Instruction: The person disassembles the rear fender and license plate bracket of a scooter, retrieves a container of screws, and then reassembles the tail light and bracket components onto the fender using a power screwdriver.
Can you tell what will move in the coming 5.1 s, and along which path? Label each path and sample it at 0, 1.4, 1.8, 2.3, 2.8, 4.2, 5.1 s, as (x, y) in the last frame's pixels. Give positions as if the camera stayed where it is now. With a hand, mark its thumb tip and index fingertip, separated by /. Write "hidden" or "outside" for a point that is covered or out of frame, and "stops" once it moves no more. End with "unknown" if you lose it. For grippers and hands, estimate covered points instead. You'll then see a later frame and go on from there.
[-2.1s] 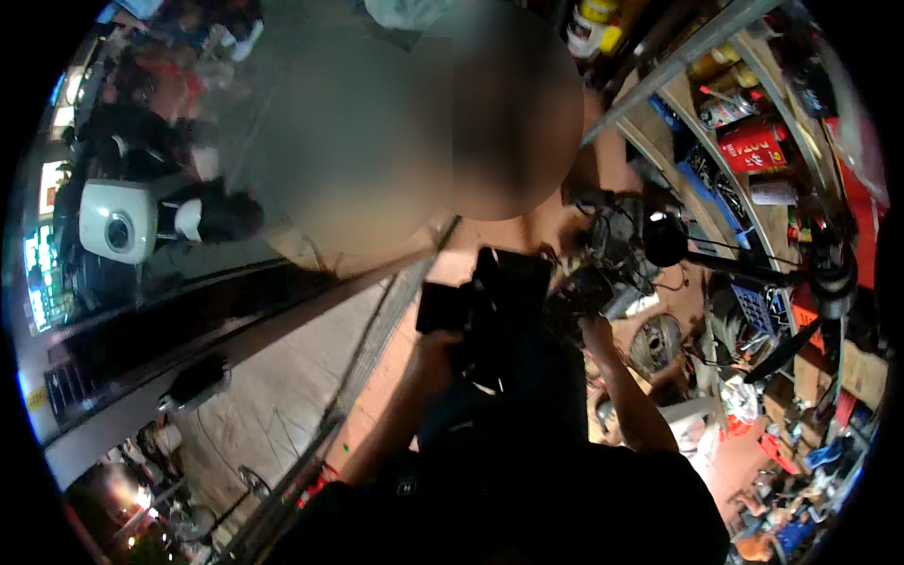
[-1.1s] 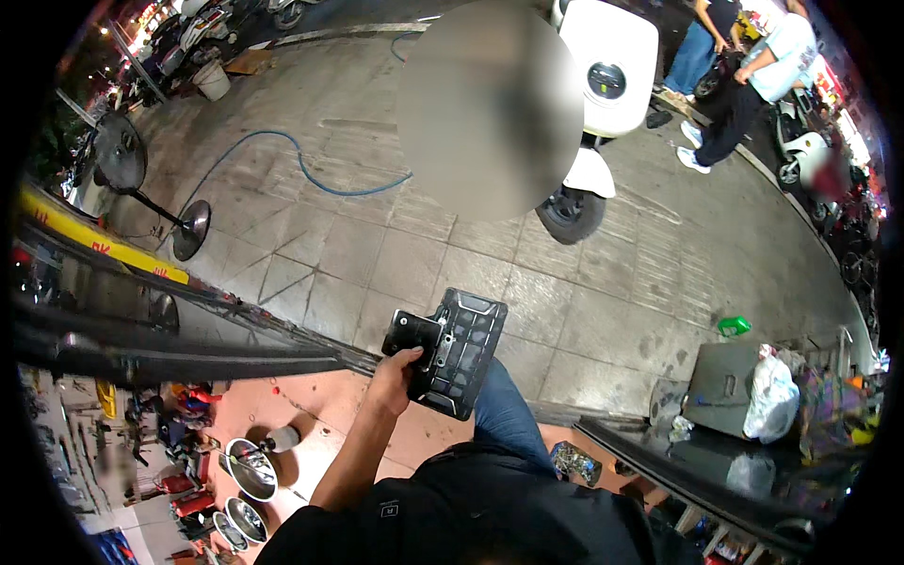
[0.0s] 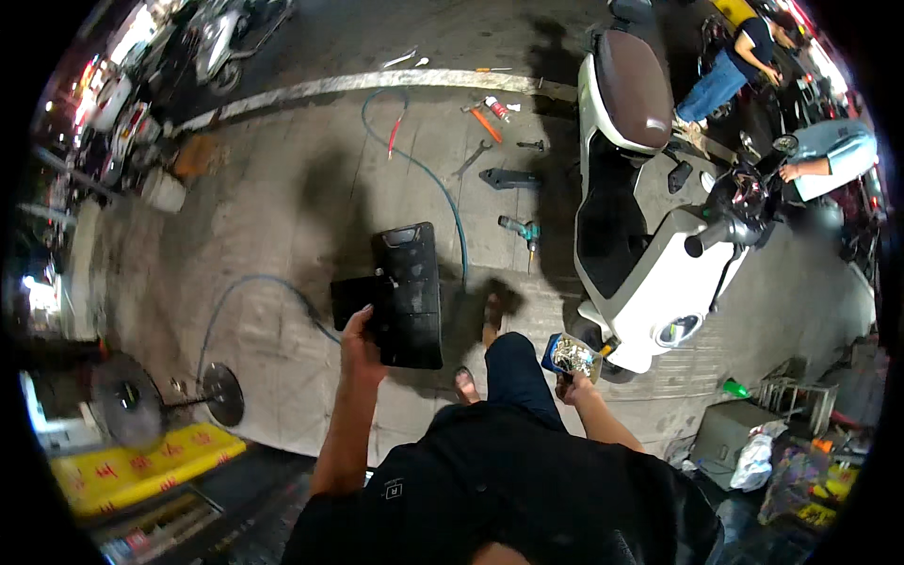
black license plate holder with bracket: (398, 297) (453, 99) (459, 137) (443, 47) outside outside (651, 28)
blue container of screws: (572, 357) (437, 96) (445, 130) (430, 38) outside outside (646, 12)
teal power screwdriver: (521, 230) (521, 230) (543, 229) (512, 176) (514, 88) (575, 11) (625, 38)
left hand: (372, 307)/(386, 298) (438, 88)/(445, 101) (441, 119)/(445, 130) (419, 38)/(429, 46) outside outside (650, 18)/(645, 18)
right hand: (567, 368)/(564, 370) (515, 168)/(510, 173) (532, 206)/(528, 211) (509, 139)/(510, 157) (509, 62)/(510, 77) (587, 8)/(584, 12) (632, 33)/(631, 40)

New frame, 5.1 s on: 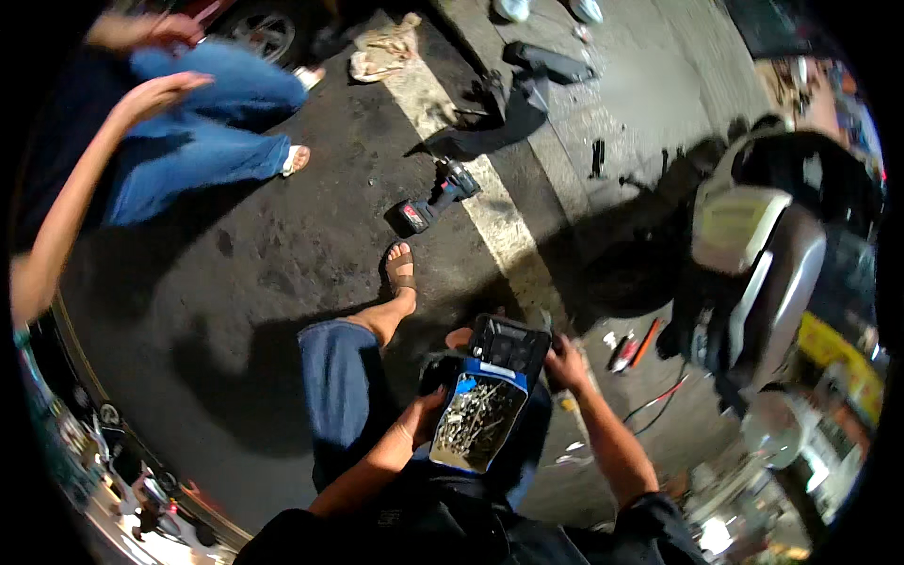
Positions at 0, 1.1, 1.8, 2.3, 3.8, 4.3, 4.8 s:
black license plate holder with bracket: (504, 346) (510, 212) (482, 218) (518, 229) (519, 233) (527, 236) (525, 252)
blue container of screws: (479, 417) (512, 262) (527, 273) stops
teal power screwdriver: (551, 346) (532, 236) (525, 240) (523, 232) stops
left hand: (436, 383)/(463, 387) (484, 232)/(498, 237) (467, 222)/(471, 217) (499, 220)/(502, 221) (509, 221)/(514, 224) (511, 224)/(512, 227) (511, 250)/(520, 236)
right hand: (542, 351)/(548, 332) (518, 249)/(528, 237) (511, 257)/(517, 254) (569, 228)/(575, 222) (549, 241)/(541, 239) (558, 247)/(543, 240) (540, 253)/(536, 250)

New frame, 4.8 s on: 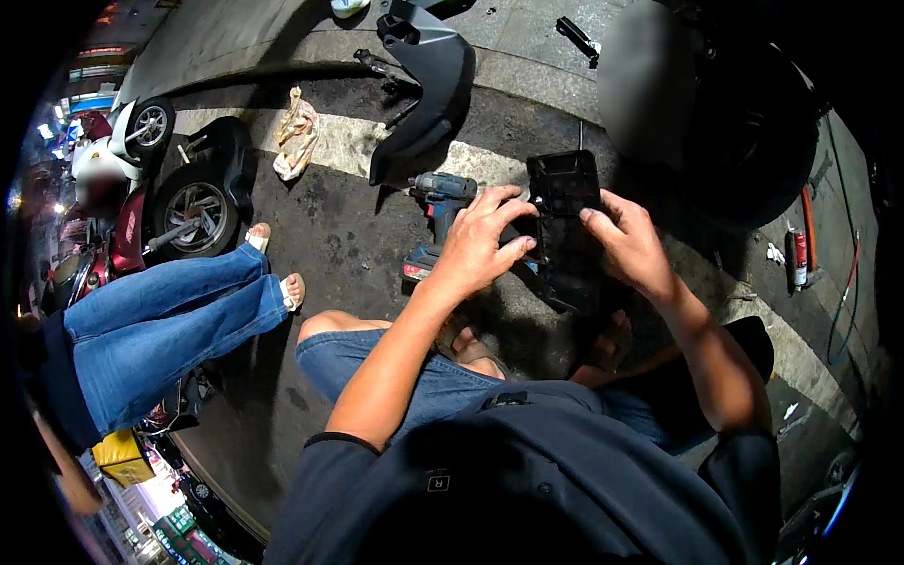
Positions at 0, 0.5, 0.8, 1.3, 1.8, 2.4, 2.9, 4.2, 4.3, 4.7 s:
black license plate holder with bracket: (562, 229) (562, 211) (545, 200) (458, 123) (451, 78) (463, 96) (531, 156) (511, 161) (510, 161) (512, 176)
left hand: (534, 243)/(533, 209) (529, 220)/(529, 192) (515, 206)/(515, 192) (437, 144)/(437, 131) (425, 127)/(422, 105) (448, 120)/(445, 109) (536, 198)/(533, 187) (516, 194)/(513, 181) (512, 195)/(510, 183) (509, 206)/(507, 196)
right hand: (589, 211)/(582, 211) (572, 165)/(572, 170) (583, 158)/(574, 170) (576, 286)/(594, 275) (575, 284)/(583, 276) (544, 287)/(550, 287) (555, 176)/(559, 171) (534, 174)/(538, 166) (534, 181)/(533, 171) (534, 199)/(526, 185)

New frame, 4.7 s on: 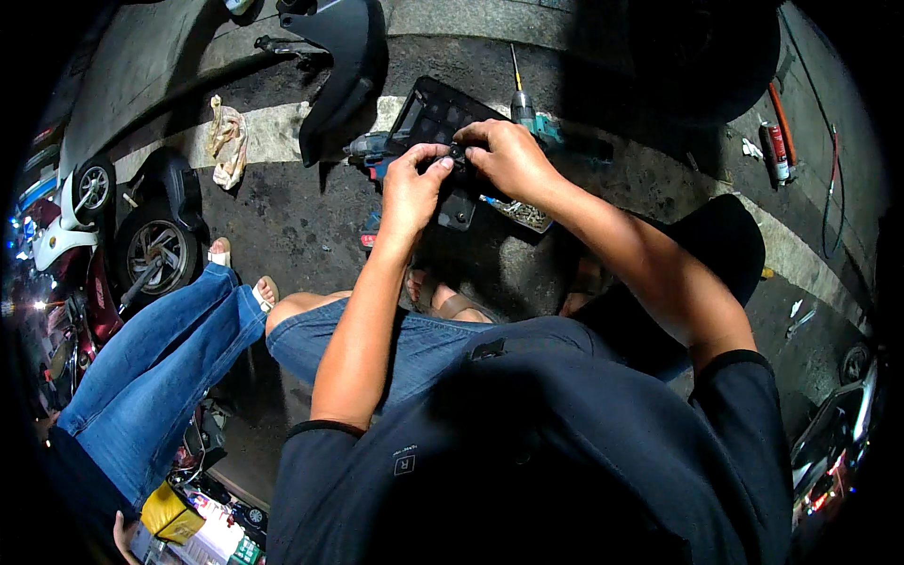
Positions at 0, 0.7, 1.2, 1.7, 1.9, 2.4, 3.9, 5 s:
black license plate holder with bracket: (445, 130) (462, 149) (464, 158) (468, 168) (466, 163) (465, 161) (476, 142) (513, 119)
left hand: (448, 163)/(445, 152) (468, 179)/(461, 170) (472, 185)/(470, 180) (476, 198)/(471, 190) (475, 189)/(469, 181) (469, 185)/(465, 166) (468, 178)/(432, 118) (451, 172)/(421, 116)
right hand: (473, 149)/(462, 136) (486, 163)/(480, 157) (489, 173)/(483, 164) (492, 180)/(491, 176) (492, 174)/(488, 170) (484, 167)/(484, 165) (480, 148)/(481, 152) (486, 136)/(487, 113)

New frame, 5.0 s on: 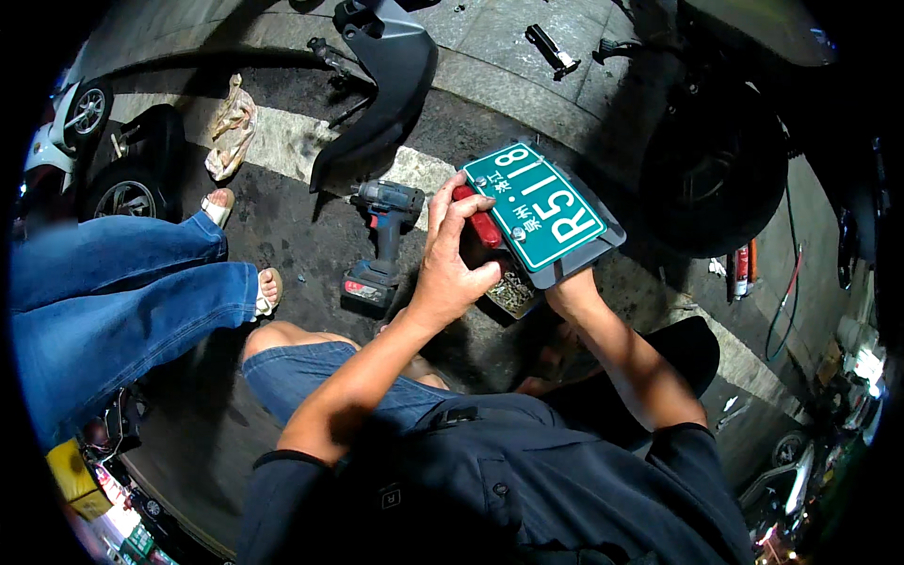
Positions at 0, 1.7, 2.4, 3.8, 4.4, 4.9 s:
black license plate holder with bracket: (541, 212) (278, 128) (258, 155) (418, 237) stops
dark blue cordless impact wrench: (383, 237) (383, 237) (378, 264) (619, 328) (639, 366) (669, 297)
long metal socket extension bit: (349, 112) hidden hidden (357, 108) (334, 101) (207, 138)
left hand: (496, 259)/(489, 200) (206, 218)/(224, 186) (244, 188)/(242, 180) (337, 113)/(335, 100) (313, 111)/(315, 103) (104, 141)/(142, 125)
right hand: (531, 232)/(534, 208) (429, 266)/(440, 261) (389, 250)/(398, 252) (630, 370)/(638, 359) (630, 362)/(638, 355) (657, 327)/(664, 292)

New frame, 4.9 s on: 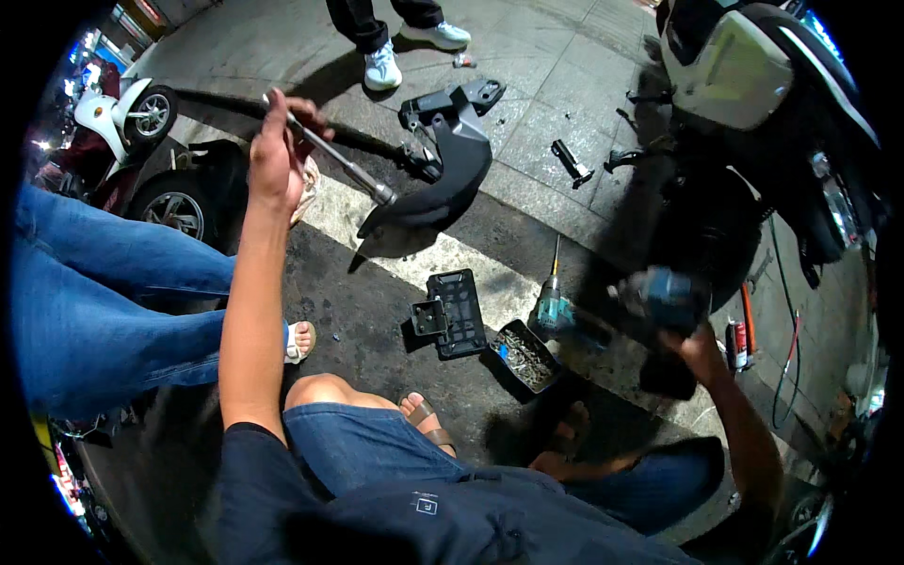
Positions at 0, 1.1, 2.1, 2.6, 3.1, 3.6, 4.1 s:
black license plate holder with bracket: (452, 314) (452, 314) (452, 314) (452, 305) (439, 319) (427, 295) (432, 303)
dark blue cordless impact wrench: (667, 311) (611, 343) (627, 346) (580, 364) (536, 370) stops
long metal socket extension bit: (331, 151) (487, 242) (560, 240) (508, 285) (464, 314) (460, 319) (461, 310)
left hand: (273, 100)/(302, 109) (396, 163)/(432, 189) (496, 202)/(515, 221) (431, 302)/(422, 290) (413, 304)/(414, 294) (406, 294)/(402, 280) (416, 303)/(411, 283)
right hand: (662, 336)/(663, 314) (578, 367)/(581, 350) (630, 342)/(602, 341) (587, 362)/(572, 358) (536, 366)/(532, 358) stops

